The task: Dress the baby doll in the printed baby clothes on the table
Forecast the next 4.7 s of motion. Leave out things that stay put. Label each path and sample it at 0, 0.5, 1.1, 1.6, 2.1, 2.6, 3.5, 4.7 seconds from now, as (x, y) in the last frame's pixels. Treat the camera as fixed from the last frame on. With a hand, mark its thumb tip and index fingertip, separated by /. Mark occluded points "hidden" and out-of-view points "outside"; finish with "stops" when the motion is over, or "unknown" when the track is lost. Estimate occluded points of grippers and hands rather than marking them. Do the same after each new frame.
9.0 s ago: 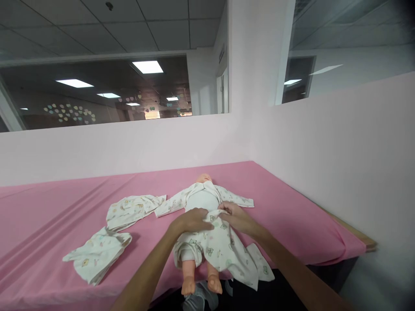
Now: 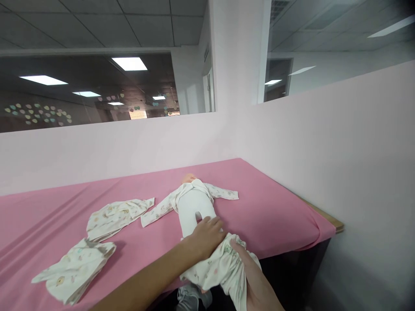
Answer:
white printed baby pants: (220, 266) (204, 255) (206, 251) (216, 235) (207, 253) (201, 260) (200, 239) (200, 226)
left hand: (217, 243)/(221, 239) (241, 282)/(234, 245) (220, 252)/(222, 259) (205, 241)/(213, 237) (192, 255)/(194, 247) (189, 267)/(185, 258) (178, 217)/(170, 225) (173, 196)/(178, 200)

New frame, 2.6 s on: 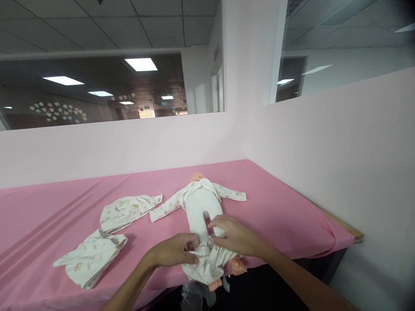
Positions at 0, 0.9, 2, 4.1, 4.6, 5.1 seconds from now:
white printed baby pants: (211, 258) (209, 237) (207, 225) (203, 229) (203, 224) (205, 227)
left hand: (199, 264)/(195, 254) (187, 214)/(180, 222) (181, 194)/(186, 198) unknown

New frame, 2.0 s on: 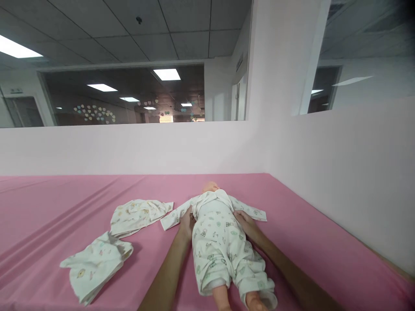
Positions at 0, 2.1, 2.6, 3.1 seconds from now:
right hand: (234, 212)/(234, 217) (238, 221)/(234, 219) (233, 211)/(235, 217) (203, 215)/(206, 220)

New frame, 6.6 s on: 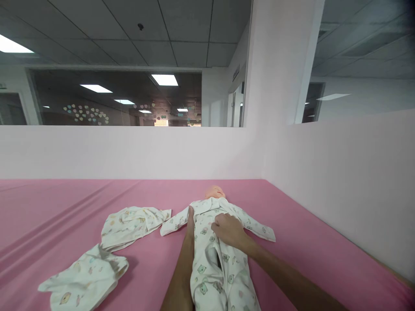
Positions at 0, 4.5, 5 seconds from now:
baby doll in printed top: (216, 225) (223, 233) (223, 235)
left hand: (193, 205)/(208, 203) (203, 206)/(213, 209) (203, 206)/(215, 208)

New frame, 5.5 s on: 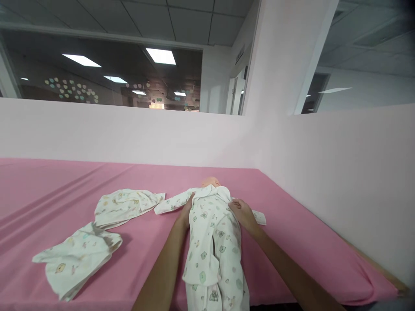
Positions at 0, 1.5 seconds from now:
left hand: (197, 193)/(207, 197) (186, 218)/(189, 219)
right hand: (233, 204)/(232, 202) (238, 221)/(240, 226)

